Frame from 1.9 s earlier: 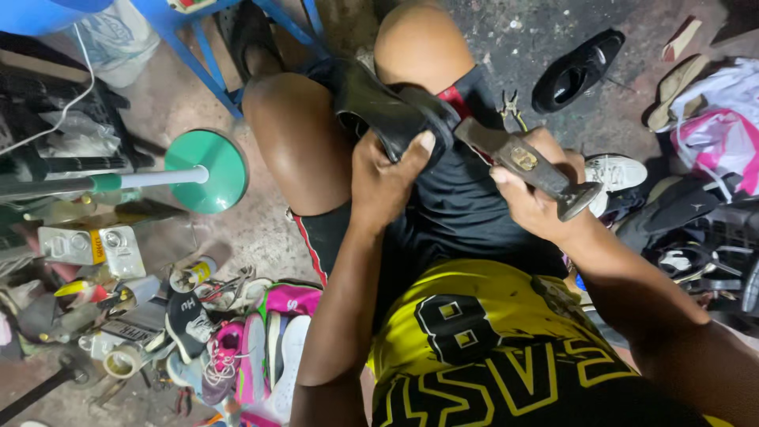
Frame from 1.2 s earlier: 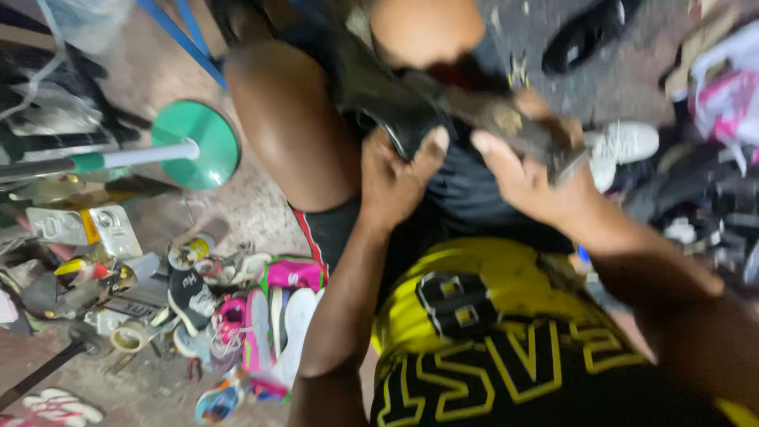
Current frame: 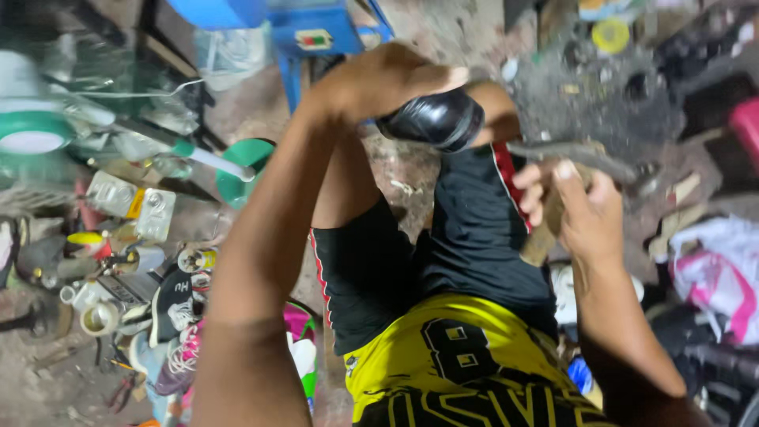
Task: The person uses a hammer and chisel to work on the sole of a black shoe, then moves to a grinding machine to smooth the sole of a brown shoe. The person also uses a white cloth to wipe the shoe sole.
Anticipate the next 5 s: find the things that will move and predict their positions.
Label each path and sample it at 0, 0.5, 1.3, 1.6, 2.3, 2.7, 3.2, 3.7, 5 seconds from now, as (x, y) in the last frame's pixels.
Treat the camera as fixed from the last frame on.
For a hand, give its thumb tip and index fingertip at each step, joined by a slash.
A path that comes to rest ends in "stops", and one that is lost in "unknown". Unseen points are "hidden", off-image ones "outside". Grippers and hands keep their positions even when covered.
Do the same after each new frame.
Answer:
black leather dress shoe: (433, 116) (444, 111) (451, 130) (468, 107) (470, 116) (490, 128) (455, 141) (452, 139) (437, 137)
cobbler's hammer: (569, 166) (586, 201) (579, 210) (575, 207) (580, 207) (586, 205) (574, 230) (546, 208) (533, 206)
left hand: (452, 75)/(421, 101) (499, 82)/(458, 81) (459, 119)/(415, 98) (447, 128)/(405, 107) (443, 150)/(400, 112) (495, 157)/(497, 142) (492, 190)/(486, 196) (491, 186)/(486, 185) (473, 173)/(464, 172)
right hand: (560, 163)/(532, 172) (566, 202)/(548, 208) (557, 213)/(540, 213) (553, 211)/(538, 212) (559, 213)/(541, 212) (561, 205)/(551, 213) (542, 222)/(558, 227) (521, 206)/(538, 209) (510, 202)/(528, 200)

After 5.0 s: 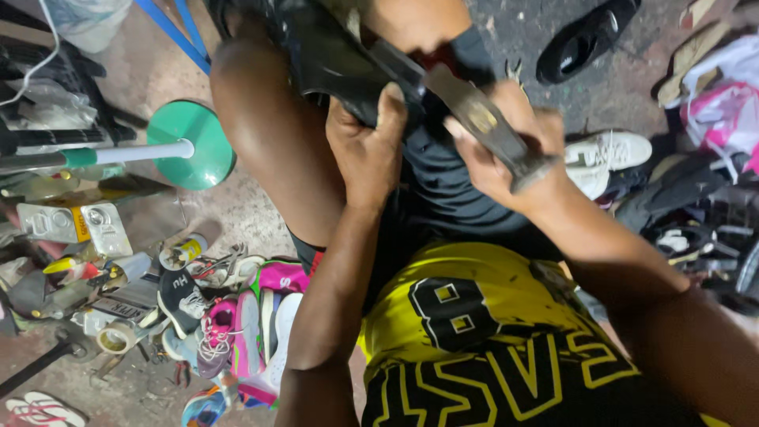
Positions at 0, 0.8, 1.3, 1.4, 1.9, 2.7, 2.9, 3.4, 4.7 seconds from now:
black leather dress shoe: (338, 57) (332, 61) (346, 72) (333, 52) (358, 68) (341, 68) stops
cobbler's hammer: (484, 121) (504, 134) (479, 127) (492, 140) (530, 159) (501, 156) (501, 157) (525, 107) (497, 106)
left hand: (400, 93)/(390, 94) (409, 97)/(399, 102) (407, 90)/(394, 85) (409, 89)/(395, 81) (414, 108)/(405, 112) (400, 104)/(392, 103) (400, 103)/(390, 105) (398, 105)/(389, 104) (409, 105)/(399, 101)
right hand: (454, 122)/(475, 114) (472, 135)/(492, 129) (454, 139)/(475, 130) (469, 140)/(486, 133) (482, 170)/(519, 150) (453, 154)/(489, 145) (453, 150)/(486, 137) (476, 110)/(501, 105) (456, 107)/(489, 109)

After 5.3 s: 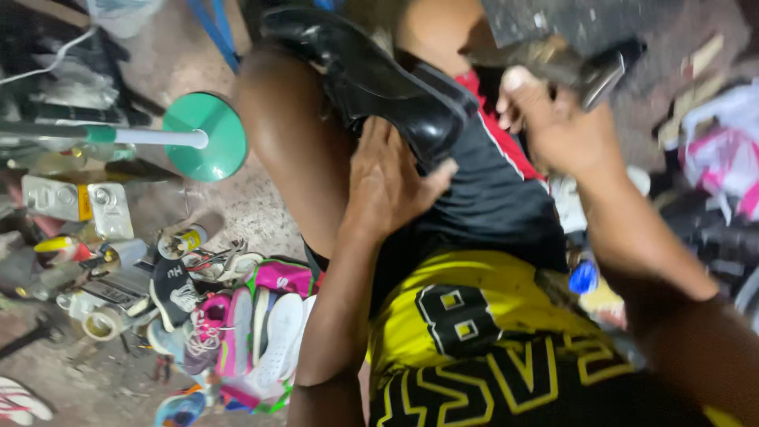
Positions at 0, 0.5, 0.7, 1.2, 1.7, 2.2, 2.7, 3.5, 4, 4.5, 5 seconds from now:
black leather dress shoe: (379, 85) (417, 130) (427, 133) (453, 136) (455, 141) (439, 137) (458, 124) (464, 122) (453, 124) (450, 129) (448, 132)
cobbler's hammer: (551, 62) (609, 101) (561, 132) (530, 145) (544, 81) (556, 176) (549, 138) (563, 84) (546, 144) (547, 162) (527, 159)
left hand: (451, 161)/(413, 106) (420, 51)/(428, 45) (417, 50)/(434, 40) (436, 51)/(448, 43) (438, 61)/(447, 54) (425, 61)/(439, 54) (460, 91)/(461, 78) (454, 89)/(456, 75) (439, 86)/(443, 74) (431, 80)/(437, 75) (430, 73)/(439, 80)
right hand: (508, 72)/(508, 79) (573, 109)/(569, 117) (529, 140)/(536, 138) (494, 137)/(525, 136) (505, 95)/(526, 100) (516, 180)/(534, 173) (512, 139)/(538, 133) (523, 96)/(538, 102) (511, 140)/(538, 144) (504, 157)/(528, 152) (495, 168)/(514, 158)

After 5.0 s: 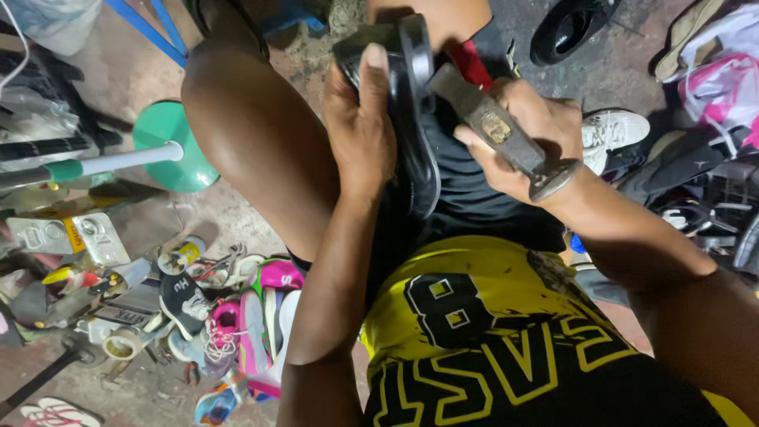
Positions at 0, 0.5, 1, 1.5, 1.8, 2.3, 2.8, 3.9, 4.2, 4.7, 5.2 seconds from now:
black leather dress shoe: (409, 113) (407, 107) (387, 74) (390, 72) (391, 72) (390, 76) (390, 82) (379, 85) (382, 94) (386, 106) (370, 104)
cobbler's hammer: (497, 129) (528, 71) (567, 98) (536, 96) (528, 105) (516, 93) (519, 96) (504, 116) (510, 96) (570, 76) (555, 147)
left hand: (375, 50)/(389, 56) (385, 61)/(388, 44) (408, 75)/(405, 60) (415, 72)/(414, 59) (418, 75)/(415, 59) (415, 75)/(412, 58) (418, 79)/(417, 63) (400, 84)/(412, 65) (408, 101)/(412, 86) (415, 126)/(416, 114) (423, 139)/(424, 124)
right hand: (465, 145)/(484, 130) (484, 91)/(505, 87) (520, 112)/(532, 115) (487, 103)/(510, 103) (480, 107)/(507, 105) (473, 104)/(504, 100) (479, 100)/(503, 93) (466, 119)/(492, 115) (468, 105)/(488, 101) (521, 96)/(527, 87) (500, 160)/(528, 150)

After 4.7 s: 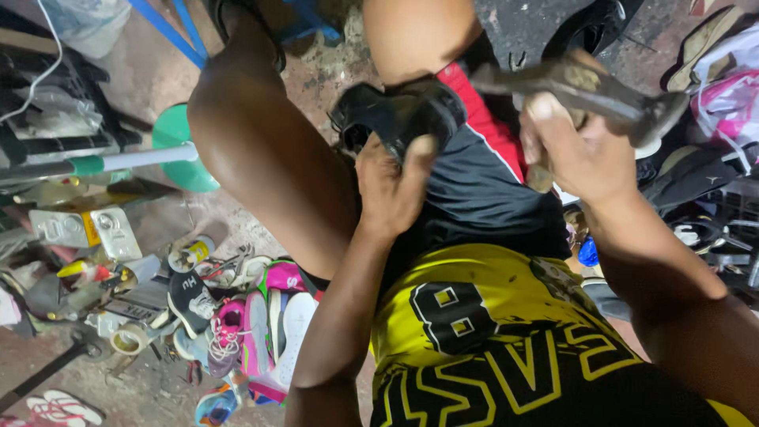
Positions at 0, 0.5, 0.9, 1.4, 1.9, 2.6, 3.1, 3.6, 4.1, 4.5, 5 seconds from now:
black leather dress shoe: (397, 115) (382, 113) (383, 119) (377, 123) (373, 120) (371, 127) (380, 120) (370, 117) (360, 90) outside outside
cobbler's hammer: (579, 90) (563, 159) (544, 143) (528, 146) (524, 154) (560, 164) (529, 162) (467, 123) (544, 123) (510, 161) (526, 166)
left hand: (425, 135)/(426, 124) (432, 147)/(434, 134) (451, 168)/(444, 150) (420, 144)/(421, 163) (413, 140)/(416, 162) (450, 167)/(445, 159) (474, 173)/(451, 163) (471, 171)/(452, 154) (401, 163)/(361, 143) (602, 6)/outside (595, 7)/outside
right hand: (530, 108)/(536, 100) (508, 170)/(536, 161) (499, 154)/(524, 146) (488, 161)/(512, 153) (478, 157)/(502, 142) (511, 170)/(538, 170) (483, 160)/(505, 151) (424, 146)/(448, 111) (551, 117)/(558, 93) (505, 160)/(510, 147) (525, 163)/(529, 148)

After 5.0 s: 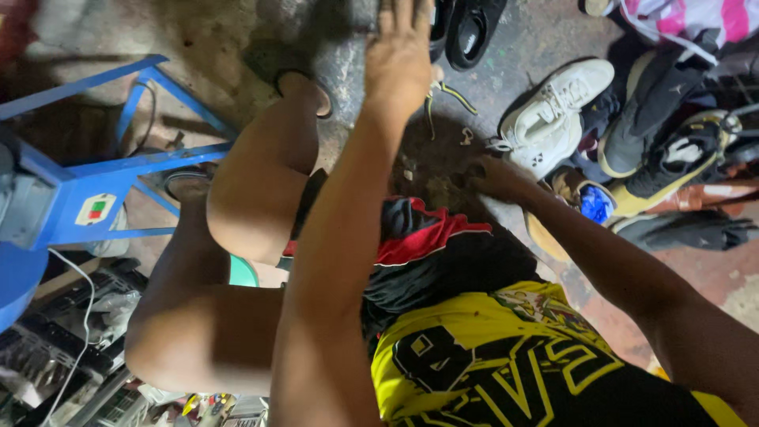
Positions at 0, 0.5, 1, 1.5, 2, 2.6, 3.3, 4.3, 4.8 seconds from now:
black leather dress shoe: (436, 26) (403, 62) stops
brown shoe with white-edged sole: hidden hidden (368, 184) (368, 184) (364, 180) (237, 186) (317, 323) (383, 333) (389, 308)
left hand: (426, 43)/(426, 25) (81, 181)/(128, 190) (308, 179)/(305, 191) (385, 221)/(365, 198) (359, 190)/(359, 186) (245, 202)/(243, 180) (253, 329)/(214, 309) (430, 384)/outside (361, 324)/(272, 260)
right hand: (461, 181)/(462, 161) (450, 172)/(457, 163) (467, 169)/(474, 162) (499, 160)/(504, 157) (492, 143)/(495, 141) (324, 182)/(313, 143) (345, 342)/(317, 230) (438, 258)/(354, 188) (453, 255)/(355, 173)

